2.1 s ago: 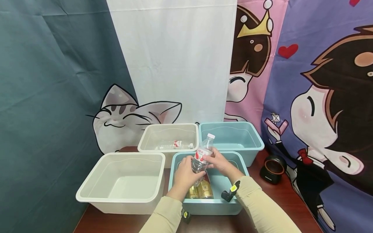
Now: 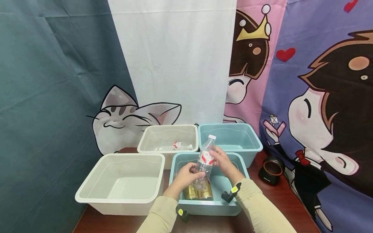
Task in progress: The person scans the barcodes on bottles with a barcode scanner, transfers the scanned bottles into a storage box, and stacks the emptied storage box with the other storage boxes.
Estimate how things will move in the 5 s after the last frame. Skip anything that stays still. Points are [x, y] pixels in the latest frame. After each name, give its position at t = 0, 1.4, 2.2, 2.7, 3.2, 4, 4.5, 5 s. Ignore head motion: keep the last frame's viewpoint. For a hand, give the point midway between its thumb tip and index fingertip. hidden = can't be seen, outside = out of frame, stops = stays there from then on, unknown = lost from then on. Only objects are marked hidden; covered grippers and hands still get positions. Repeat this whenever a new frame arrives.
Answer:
clear water bottle with red and white label: [205, 162] [206, 161] [217, 154] [231, 153] [243, 152] [265, 158] [270, 165] [272, 172]
left hand: [201, 171] [201, 170] [194, 164] [183, 158] [174, 158] [172, 168] stops
right hand: [209, 150] [208, 147] [222, 141] [238, 138] [252, 138] [275, 145] [275, 151] [276, 158]

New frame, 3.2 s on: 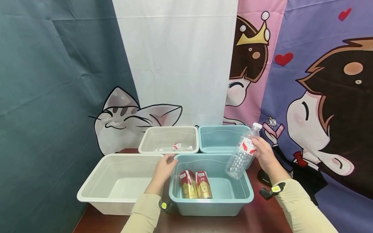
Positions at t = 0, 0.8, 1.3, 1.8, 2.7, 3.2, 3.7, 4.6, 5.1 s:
clear water bottle with red and white label: [244, 153] [265, 159] [269, 165] [271, 172] [275, 181] stops
left hand: [175, 158] [173, 168] stops
right hand: [252, 139] [274, 146] [274, 152] [275, 159] [268, 170] [267, 172] stops

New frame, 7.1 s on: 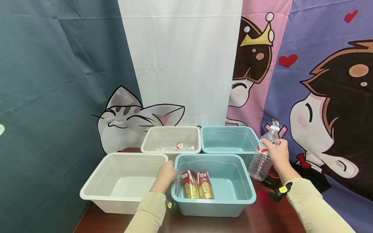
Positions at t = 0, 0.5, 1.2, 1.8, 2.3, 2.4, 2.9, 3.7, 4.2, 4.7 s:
clear water bottle with red and white label: [264, 154] [260, 145] [241, 140] [228, 138] [216, 140] [214, 140] [204, 142] [195, 142] [190, 142] [186, 142]
right hand: [271, 141] [266, 134] [251, 133] [237, 135] [225, 136] [223, 136] [214, 138] [202, 138] [197, 139] [194, 139]

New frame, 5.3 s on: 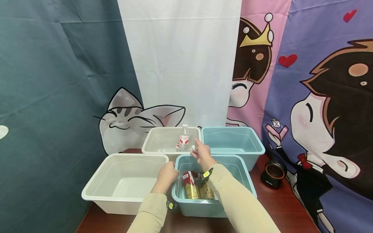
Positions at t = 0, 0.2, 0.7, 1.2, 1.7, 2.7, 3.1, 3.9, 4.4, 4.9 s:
tea bottle with gold and red label: [206, 188] [206, 188] [206, 188] [206, 188] [206, 188] [206, 188] [206, 186] [207, 184] [208, 181] [208, 177]
right hand: [198, 142] [198, 142] [201, 142] [203, 146] [203, 158] [206, 176] [203, 182] [202, 182] [204, 176] [206, 171]

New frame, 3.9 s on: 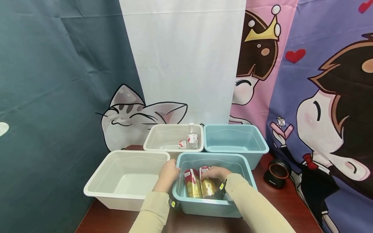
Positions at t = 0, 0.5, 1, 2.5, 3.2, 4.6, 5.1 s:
tea bottle with gold and red label: [208, 183] [209, 180] [209, 176] [209, 167] [207, 166] stops
left hand: [177, 168] [177, 169] [176, 168] [198, 159] [201, 164] stops
right hand: [203, 181] [205, 175] [207, 169] [210, 159] [208, 158] [210, 151] [211, 152]

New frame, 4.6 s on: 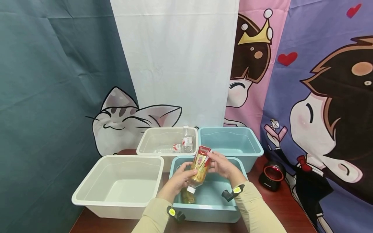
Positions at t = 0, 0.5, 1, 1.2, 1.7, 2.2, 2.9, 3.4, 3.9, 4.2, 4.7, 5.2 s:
tea bottle with gold and red label: [199, 168] [200, 170] [200, 164] [201, 160] [199, 156] [193, 158] [195, 163] [199, 168] [200, 171] [200, 172] [201, 168] [202, 164]
left hand: [195, 168] [197, 170] [191, 163] [188, 161] [189, 162] [185, 159] [185, 161] [189, 164] [190, 165] [192, 165] [192, 164] [196, 170]
right hand: [205, 154] [206, 155] [209, 153] [212, 151] [212, 151] [207, 156] [207, 151] [204, 155] [197, 168] [198, 169] [200, 165] [201, 161]

